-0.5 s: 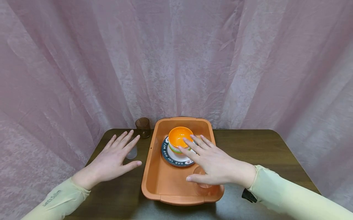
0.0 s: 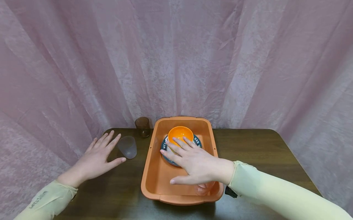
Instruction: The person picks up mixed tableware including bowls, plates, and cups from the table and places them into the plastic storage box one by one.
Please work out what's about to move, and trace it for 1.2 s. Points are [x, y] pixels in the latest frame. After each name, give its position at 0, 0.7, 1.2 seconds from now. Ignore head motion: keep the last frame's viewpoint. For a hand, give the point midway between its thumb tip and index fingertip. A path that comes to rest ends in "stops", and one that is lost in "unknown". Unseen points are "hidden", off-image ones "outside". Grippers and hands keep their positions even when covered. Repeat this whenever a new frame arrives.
left hand: [122, 146] [112, 147] unknown
right hand: [165, 165] [147, 169] unknown

